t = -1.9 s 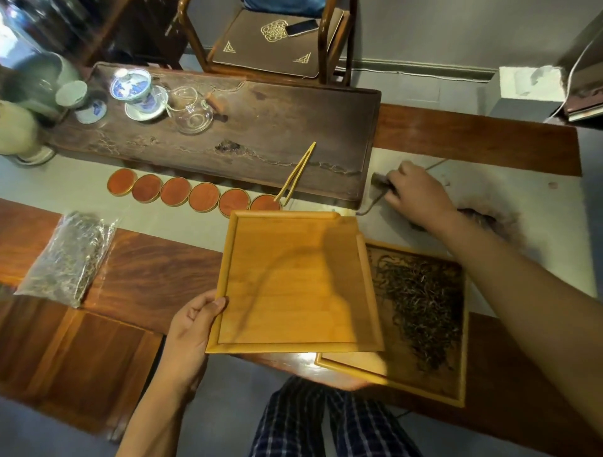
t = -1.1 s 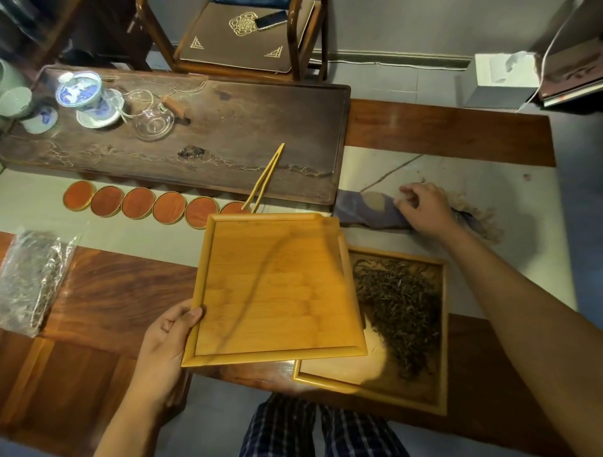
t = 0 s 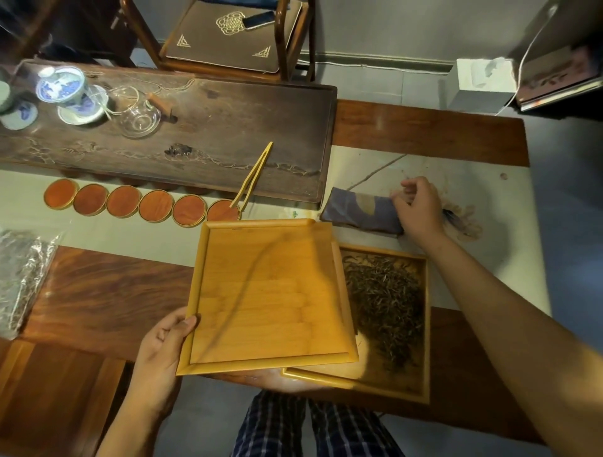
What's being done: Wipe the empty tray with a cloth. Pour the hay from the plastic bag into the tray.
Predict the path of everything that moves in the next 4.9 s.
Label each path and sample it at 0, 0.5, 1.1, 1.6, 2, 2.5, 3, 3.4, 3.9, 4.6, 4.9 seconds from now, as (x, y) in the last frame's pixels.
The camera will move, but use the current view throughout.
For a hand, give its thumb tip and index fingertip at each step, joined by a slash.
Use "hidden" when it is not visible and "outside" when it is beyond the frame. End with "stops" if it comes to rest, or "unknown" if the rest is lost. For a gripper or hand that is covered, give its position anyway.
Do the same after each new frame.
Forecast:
square bamboo tray: (268, 296) (223, 282) (170, 293) (196, 295) (209, 295) stops
clear plastic bag: (21, 281) (21, 281) (21, 281) (21, 281) (21, 281) (21, 281) (31, 266) (49, 262) (51, 267) (50, 261) (47, 270)
pile of dried hay-like leaves: (18, 285) (18, 285) (18, 285) (18, 285) (18, 285) (18, 285) (29, 266) (48, 262) (50, 267) (47, 282) (48, 297)
left hand: (192, 317)/(207, 307) (122, 303)/(135, 295) (62, 302)/(63, 306) (105, 312)/(100, 313) (123, 310)/(114, 308) outside outside (12, 263)/outside (15, 269)/(1, 254) outside (2, 248)/(5, 275)
right hand: (394, 192)/(403, 187) (283, 276)/(281, 270) (190, 305)/(181, 302) (218, 295)/(216, 294) (234, 297)/(236, 295) (116, 217)/(119, 216) (40, 229)/(47, 227) (35, 225)/(40, 216) (34, 223)/(30, 233) (11, 255)/(2, 262) outside

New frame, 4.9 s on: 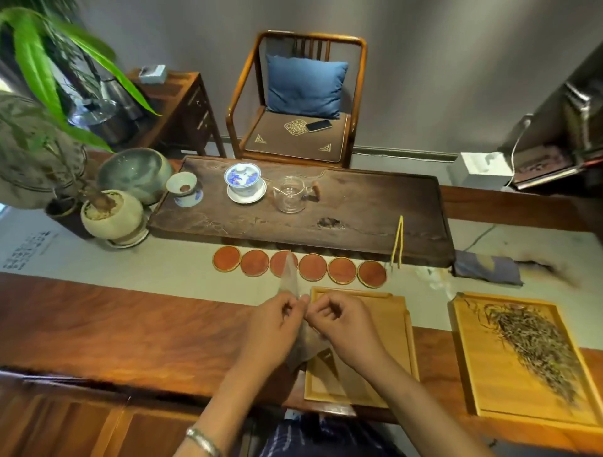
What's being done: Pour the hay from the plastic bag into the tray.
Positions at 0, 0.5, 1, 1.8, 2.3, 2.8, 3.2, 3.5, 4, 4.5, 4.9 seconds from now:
clear plastic bag: (298, 318) (300, 326) (307, 322) (300, 329) (299, 325) (290, 321) (308, 309) (336, 306) (373, 346) (349, 356) (349, 373)
pile of dried hay-like leaves: (303, 342) (300, 352) (307, 346) (295, 326) (294, 321) (286, 324) (303, 324) (322, 338) (363, 396) (347, 397) (349, 415)
left hand: (307, 296)/(303, 319) (301, 308)/(310, 325) (292, 309)/(298, 329) (291, 321)/(270, 320) (315, 334)/(305, 278) (299, 319)/(278, 277) (323, 314)/(293, 267) (339, 332)/(302, 253) (355, 402)/(352, 338) (356, 408)/(345, 370) (358, 408)/(348, 388)
right hand: (304, 310)/(306, 316) (300, 319)/(305, 333) (324, 305)/(318, 323) (315, 296)/(323, 303) (310, 303)/(319, 306) (345, 292)/(339, 285) (284, 362)/(308, 307) (312, 337)/(315, 323) (359, 390)/(342, 361) (357, 406)/(359, 384) (368, 421)/(383, 434)

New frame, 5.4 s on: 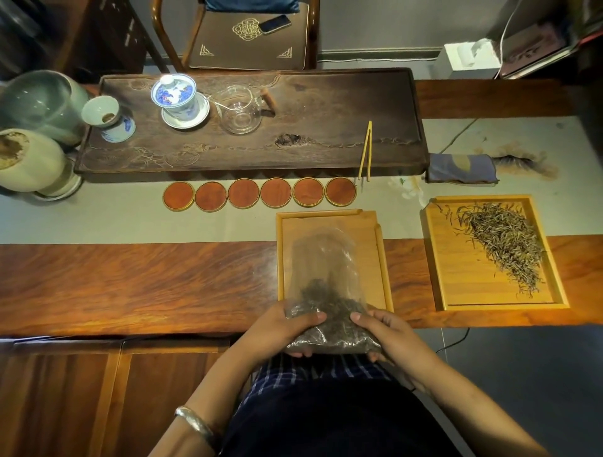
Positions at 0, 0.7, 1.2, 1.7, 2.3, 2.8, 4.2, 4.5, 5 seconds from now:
clear plastic bag: (326, 292) (329, 289) (331, 278) (329, 264) (338, 249) (342, 241) (305, 238) (272, 239) (184, 242)
pile of dried hay-like leaves: (327, 318) (327, 275) (328, 264) (327, 260) (331, 267) stops
left hand: (327, 315)/(323, 316) (321, 286)/(324, 295) (296, 272)/(301, 296) (302, 266)/(303, 273) (295, 237)/(295, 256) (296, 228)/(297, 247) (244, 241)/(242, 248) (223, 266)/(213, 270) (147, 237)/(172, 239)
right hand: (350, 315)/(355, 332) (360, 291)/(349, 305) (380, 276)/(382, 293) (371, 264)/(374, 274) (388, 232)/(390, 248) (406, 217)/(406, 244) (386, 230)/(349, 259) (309, 211)/(294, 219) (215, 244)/(205, 246)

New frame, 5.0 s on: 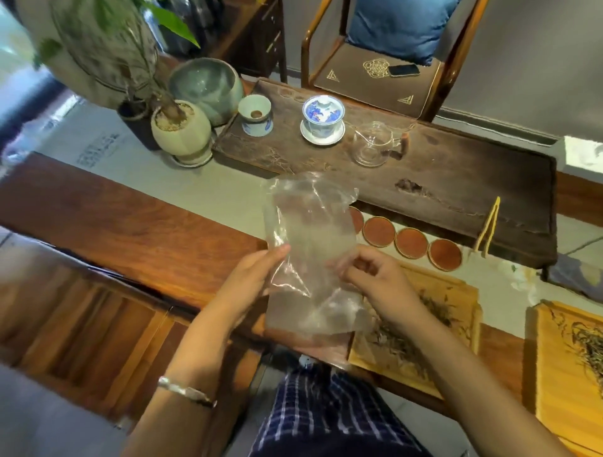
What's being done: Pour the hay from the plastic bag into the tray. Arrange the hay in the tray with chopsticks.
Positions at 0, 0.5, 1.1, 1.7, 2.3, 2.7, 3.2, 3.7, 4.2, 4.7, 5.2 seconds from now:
clear plastic bag: (311, 256) (240, 248) (246, 252) (238, 251) stops
bamboo chopstick tongs: (488, 226) (488, 226) (488, 226) (488, 226) (488, 225) (510, 214) (455, 334) (421, 342) (411, 346) (385, 355) (400, 366)
left hand: (294, 244)/(299, 249) (227, 213)/(220, 233) (220, 231)/(213, 243) (288, 248)/(290, 243) (369, 296)/(366, 298) (369, 291)/(370, 296) (362, 310)/(360, 313) stops
right hand: (341, 271)/(336, 271) (269, 248)/(276, 263) (272, 253)/(274, 268) (428, 260)/(427, 270) (493, 232)/(484, 215) (516, 237)/(522, 227) (456, 356)/(459, 345) (426, 365)/(433, 360) (415, 369)/(421, 363) (391, 377)/(398, 368) (408, 388)/(412, 378)

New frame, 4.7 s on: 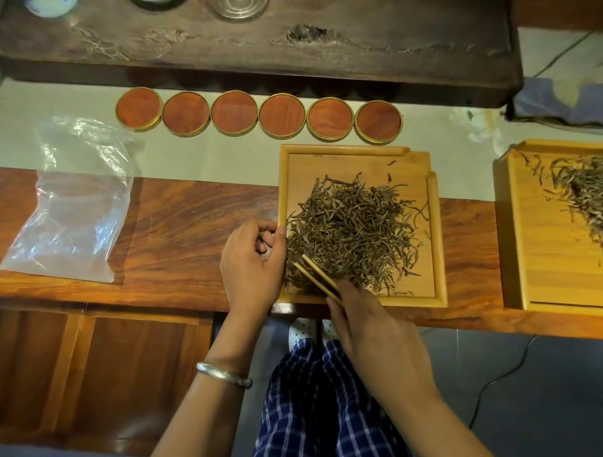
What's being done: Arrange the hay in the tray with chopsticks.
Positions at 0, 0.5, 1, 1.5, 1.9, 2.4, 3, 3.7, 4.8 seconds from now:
bamboo chopstick tongs: (318, 277) (341, 285) (366, 298) (383, 276) (411, 281) (397, 291) (436, 282) (356, 284) (353, 251)
right hand: (330, 304)/(340, 288) (352, 312)/(360, 296) (379, 327)/(382, 311) (395, 304)/(403, 292) (423, 311)/(429, 295) (409, 321)/(415, 306) (443, 312)/(446, 302) (366, 310)/(374, 294) (363, 280)/(371, 264)

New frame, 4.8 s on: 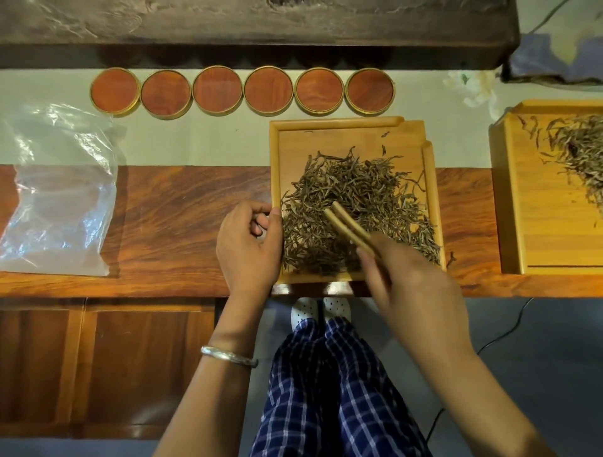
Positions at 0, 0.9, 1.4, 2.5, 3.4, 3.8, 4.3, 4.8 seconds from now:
bamboo chopstick tongs: (350, 227) (348, 200) (365, 202) (317, 188) (314, 181) (314, 204) (322, 200) (341, 170)
right hand: (362, 255)/(368, 239) (356, 218)/(363, 207) (375, 227)/(381, 215) (327, 204)/(334, 195) (324, 199)/(333, 187) (324, 219)/(328, 210) (333, 219)/(338, 212) (349, 187)/(352, 176)

